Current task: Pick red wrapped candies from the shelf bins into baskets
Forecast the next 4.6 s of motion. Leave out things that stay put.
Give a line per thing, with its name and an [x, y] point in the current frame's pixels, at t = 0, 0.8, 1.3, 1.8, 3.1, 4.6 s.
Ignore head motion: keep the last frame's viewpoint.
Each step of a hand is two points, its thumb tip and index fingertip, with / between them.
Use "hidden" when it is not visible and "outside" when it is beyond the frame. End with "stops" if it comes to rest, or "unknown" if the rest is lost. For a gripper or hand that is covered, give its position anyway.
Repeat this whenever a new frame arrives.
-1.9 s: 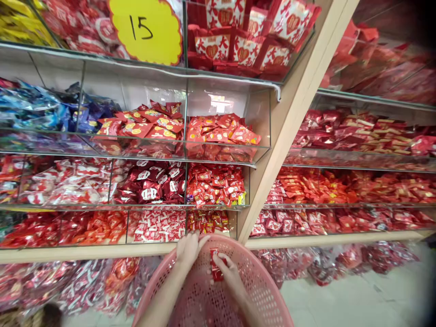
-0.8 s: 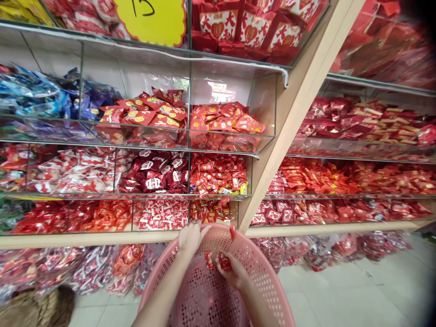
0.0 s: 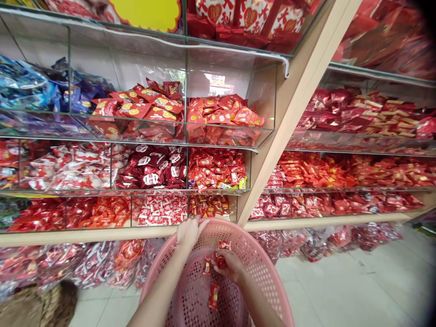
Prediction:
pink plastic basket: [215, 280] [215, 288] [216, 291] [215, 290] [216, 289] [216, 276]
handful of red wrapped candies: [218, 263] [213, 277] [210, 325] [208, 316] [204, 322] hidden
right hand: [216, 250]/[217, 253] [222, 270]/[214, 271] [210, 313]/[203, 318] [203, 292]/[198, 293] [200, 319]/[194, 311] [201, 322]/[187, 295]

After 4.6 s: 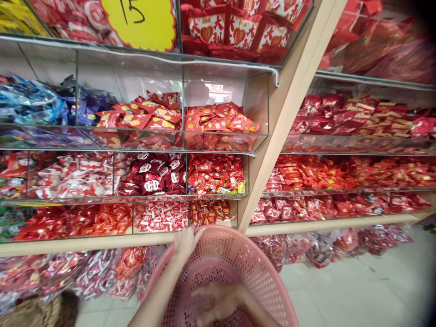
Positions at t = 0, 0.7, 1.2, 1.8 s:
pink plastic basket: [218, 283] [205, 264] [206, 262] [204, 260]
left hand: [202, 229]/[194, 231] [172, 241]/[169, 235] stops
right hand: outside/[189, 304] [195, 196]/[197, 164] [200, 189]/[196, 162] [196, 178]/[194, 160]

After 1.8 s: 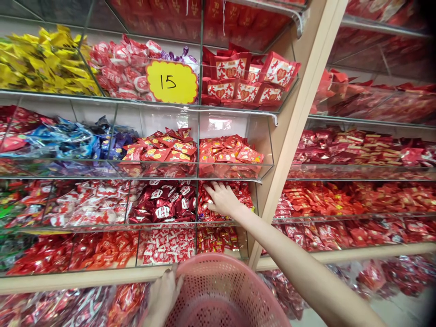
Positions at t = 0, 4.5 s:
pink plastic basket: [215, 300] [218, 314]
right hand: [207, 204]/[205, 185] outside/[216, 295]

